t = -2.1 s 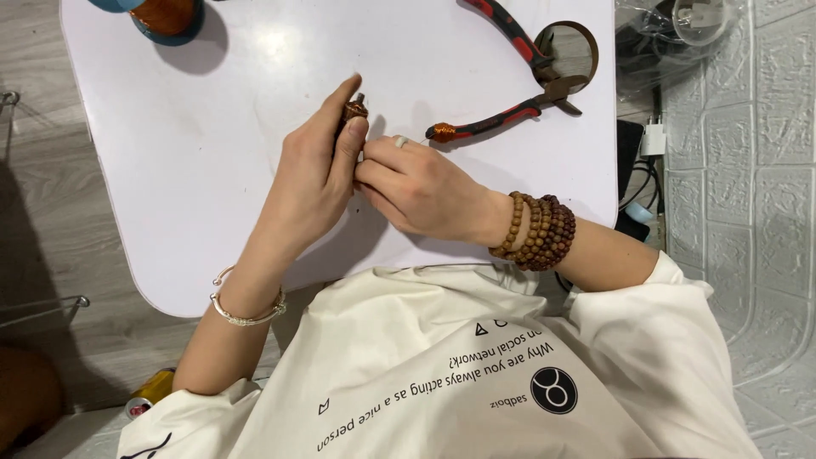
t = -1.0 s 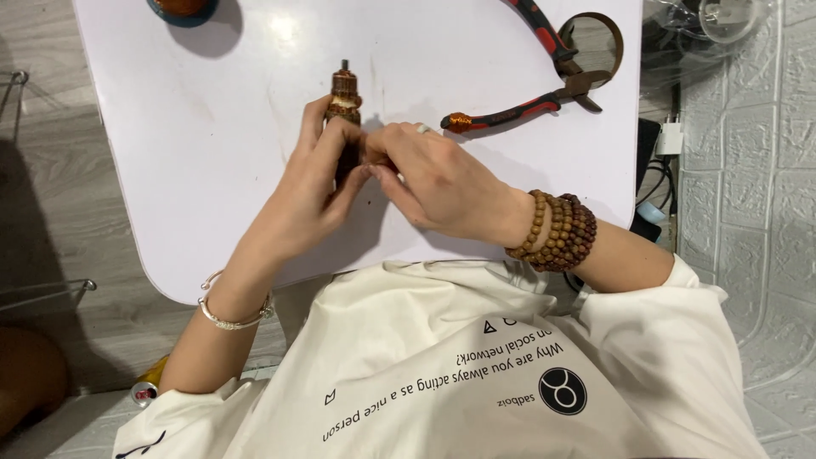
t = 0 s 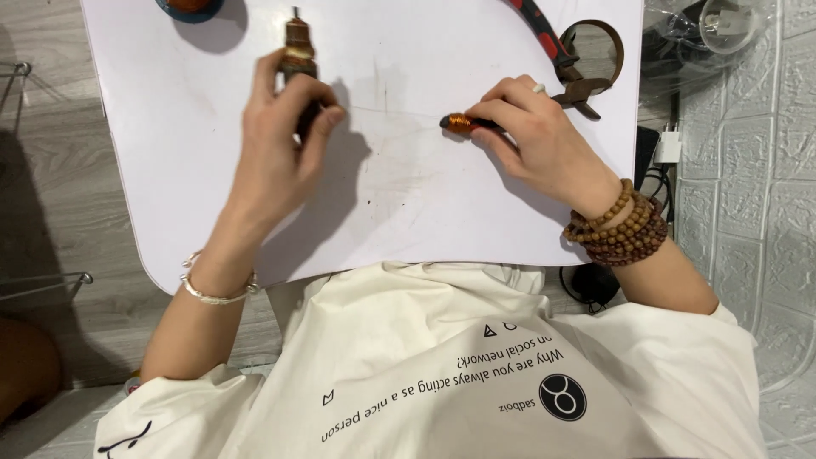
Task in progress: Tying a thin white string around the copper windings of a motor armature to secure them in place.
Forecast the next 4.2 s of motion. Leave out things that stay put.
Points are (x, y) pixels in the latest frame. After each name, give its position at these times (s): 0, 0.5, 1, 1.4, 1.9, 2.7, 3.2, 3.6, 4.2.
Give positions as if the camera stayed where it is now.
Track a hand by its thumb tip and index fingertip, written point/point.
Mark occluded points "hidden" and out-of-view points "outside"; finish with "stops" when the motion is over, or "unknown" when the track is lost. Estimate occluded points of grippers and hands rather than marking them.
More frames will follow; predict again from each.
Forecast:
motor armature with copper windings: (301, 77) (149, 88) (118, 117) (146, 141) (201, 154) (155, 157) (84, 153) outside outside
thin strand of wire: (395, 116) (338, 116) (254, 140) (278, 142) (322, 124) (328, 101) (321, 106) (306, 128) (281, 137)
red and black cutting pliers: (569, 88) (569, 88) (569, 88) (569, 88) (569, 88) (569, 88) (569, 88) (592, 105) (591, 117)
left hand: (334, 107)/(331, 103) (199, 119)/(197, 121) (173, 145)/(173, 148) (198, 171)/(198, 176) (244, 180)/(241, 181) (199, 177)/(202, 177) (147, 175)/(139, 166) (33, 134)/(28, 135) (26, 159)/(24, 149)
right hand: (473, 131)/(470, 113) (468, 140)/(467, 98) (316, 141)/(317, 143) (352, 115)/(350, 121) (395, 78)/(399, 85) (442, 39)/(445, 46) (441, 44)/(442, 30) (461, 133)/(470, 107) (391, 151)/(384, 113)

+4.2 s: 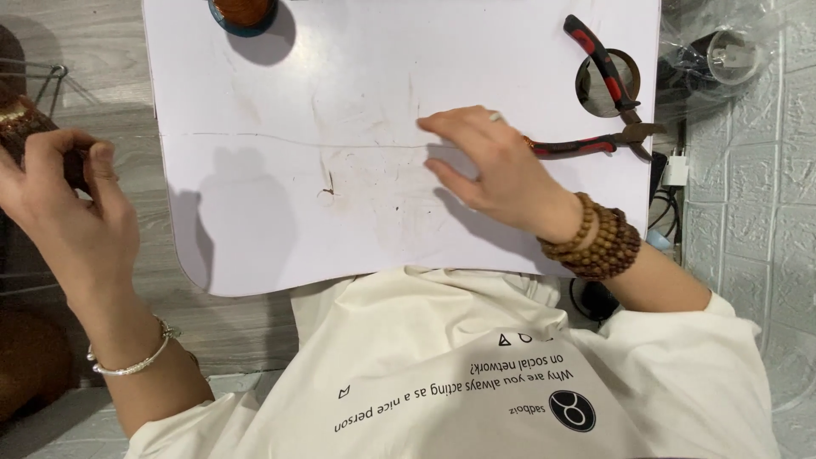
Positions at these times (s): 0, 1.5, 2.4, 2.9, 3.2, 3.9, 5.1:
motor armature with copper windings: (28, 134) (53, 192) (268, 149) (281, 129) (280, 116) (288, 125) (334, 155)
thin strand of wire: (319, 145) (334, 136) (528, 172) (493, 198) (492, 208) (392, 188) (385, 228)
left hand: (89, 154)/(90, 145) (115, 185)/(127, 186) (315, 181)/(312, 179) (307, 171)/(315, 171) (300, 163)/(312, 160) (308, 163)/(305, 153) (337, 200)/(313, 63)
right hand: (428, 161)/(424, 126) (519, 91)/(522, 101) (336, 207)/(329, 183) (347, 268)/(336, 257) (361, 264)/(356, 258) (413, 186)/(411, 189) (418, 233)/(407, 232)

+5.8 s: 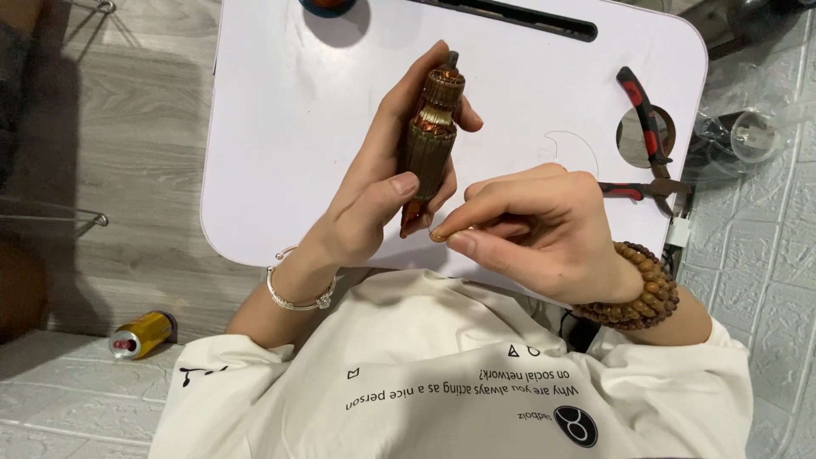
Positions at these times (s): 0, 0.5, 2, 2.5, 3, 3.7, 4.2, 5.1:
motor armature with copper windings: (430, 143) (440, 140) (437, 160) (443, 188) (445, 194) (447, 197) (441, 195) (431, 196)
thin strand of wire: (431, 231) (432, 182) (578, 94) (592, 108) (593, 114) (591, 111) (592, 116) (574, 116)
left hand: (414, 175)/(444, 50) (441, 193)/(450, 55) (447, 193)/(463, 85) (454, 210)/(484, 120) (451, 216)/(491, 137) (450, 222)/(496, 150) (458, 212)/(488, 171) (456, 207)/(477, 186)
right hand: (450, 239)/(438, 233) (451, 181)/(442, 175) (475, 149)/(490, 118) (498, 168)/(513, 150) (518, 184)/(532, 164) (520, 183)/(528, 162) (510, 181)/(521, 166) (499, 189)/(507, 172)

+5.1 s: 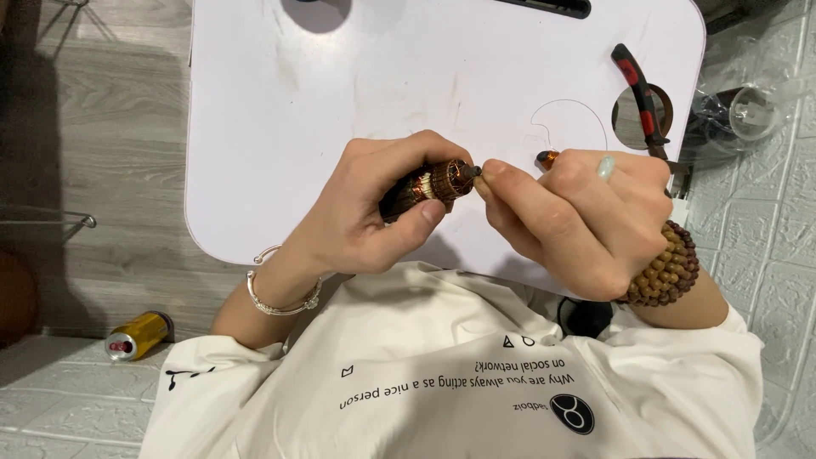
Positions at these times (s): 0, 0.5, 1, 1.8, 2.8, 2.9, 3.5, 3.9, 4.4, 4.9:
motor armature with copper windings: (418, 190) (419, 190) (420, 194) (428, 220) (428, 181) (428, 179) (434, 181) (437, 184) (451, 171) (448, 175)
thin strand of wire: (567, 101) (562, 100) (561, 105) (539, 101) (490, 195) (490, 197) (568, 155) (571, 152) (582, 154) (574, 183)
left hand: (444, 202)/(466, 178) (442, 201)/(466, 177) (446, 205)/(465, 177) (454, 232)/(470, 207) (452, 189)/(474, 162) (451, 188)/(475, 161) (446, 194)/(474, 163) (446, 200)/(477, 171) (451, 188)/(484, 157) (461, 188)/(475, 178)
right hand: (490, 180)/(498, 162) (496, 187)/(499, 166) (488, 200)/(496, 180) (475, 188)/(480, 185) (475, 187)/(482, 186) (475, 191)/(484, 188) (472, 221)/(469, 195) (478, 212)/(469, 200) (488, 208)/(467, 190) (479, 217)/(462, 202)

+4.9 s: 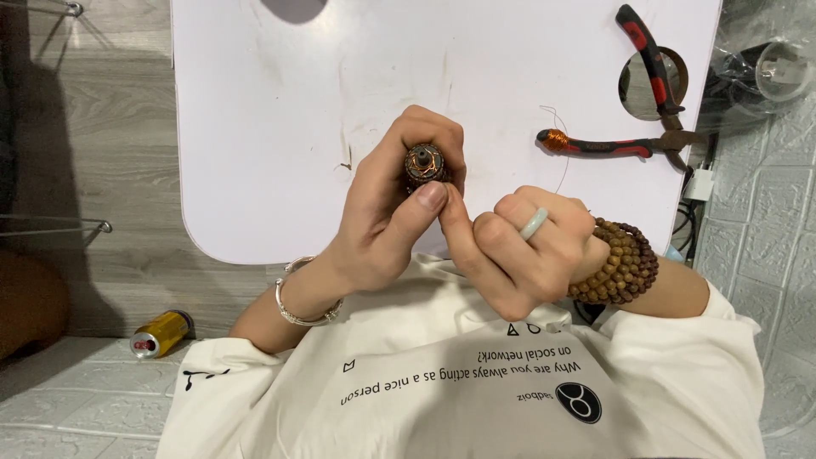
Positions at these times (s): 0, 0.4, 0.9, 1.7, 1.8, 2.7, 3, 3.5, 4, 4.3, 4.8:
motor armature with copper windings: (425, 167) (418, 163) (426, 171) (421, 158) (420, 156) (408, 134) (399, 131) (370, 122) (372, 127) (384, 122) (402, 102)
thin strand of wire: (565, 166) (550, 168) (555, 168) (552, 168) (550, 169) (543, 171) (540, 172) (522, 177) (427, 154) (435, 132) (435, 146)
left hand: (436, 181)/(456, 167) (431, 173)/(449, 160) (413, 177)/(447, 158) (423, 165)/(442, 140) (421, 160)/(444, 137) (416, 135)/(433, 110) (399, 122)/(418, 92) (346, 101)/(357, 67) (334, 92)/(355, 62) (362, 86)/(382, 69) (387, 74)/(419, 9)
right hand: (464, 208)/(447, 193) (457, 202)/(452, 194) (471, 210)/(444, 196) (449, 202)/(451, 197) (451, 200)/(449, 200) (456, 207)/(443, 193) (444, 198)/(442, 197) (430, 192)/(435, 191) (430, 157)/(433, 141) (452, 118)/(439, 118) (455, 142)/(444, 149)

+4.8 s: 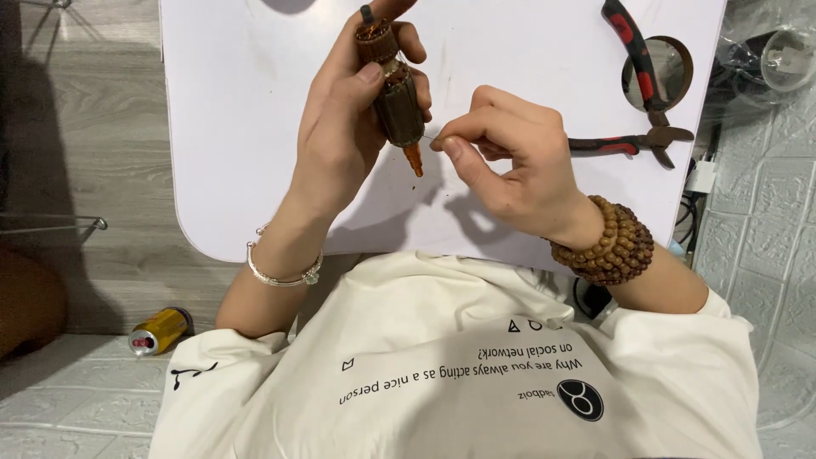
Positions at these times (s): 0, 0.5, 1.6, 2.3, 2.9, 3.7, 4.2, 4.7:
motor armature with copper windings: (395, 96) (409, 95) (405, 95) (424, 108) (447, 127) (454, 127) (446, 126) (443, 133)
thin strand of wire: (430, 142) (419, 153) (428, 156) (432, 166) (436, 155) (434, 160) (448, 150) (462, 133)
left hand: (378, 67)/outside (394, 77)/outside (397, 100)/outside (412, 105)/(414, 1) (412, 175)/(467, 34) (439, 179)/(471, 42) (431, 182)/(466, 39) (448, 164)/(467, 51)
right hand: (450, 138)/(440, 145) (441, 157)/(422, 152) (456, 160)/(442, 163) (456, 165)/(441, 168) (458, 163)/(448, 145) (452, 173)/(448, 151) (453, 149)/(467, 146) (468, 134)/(476, 128)

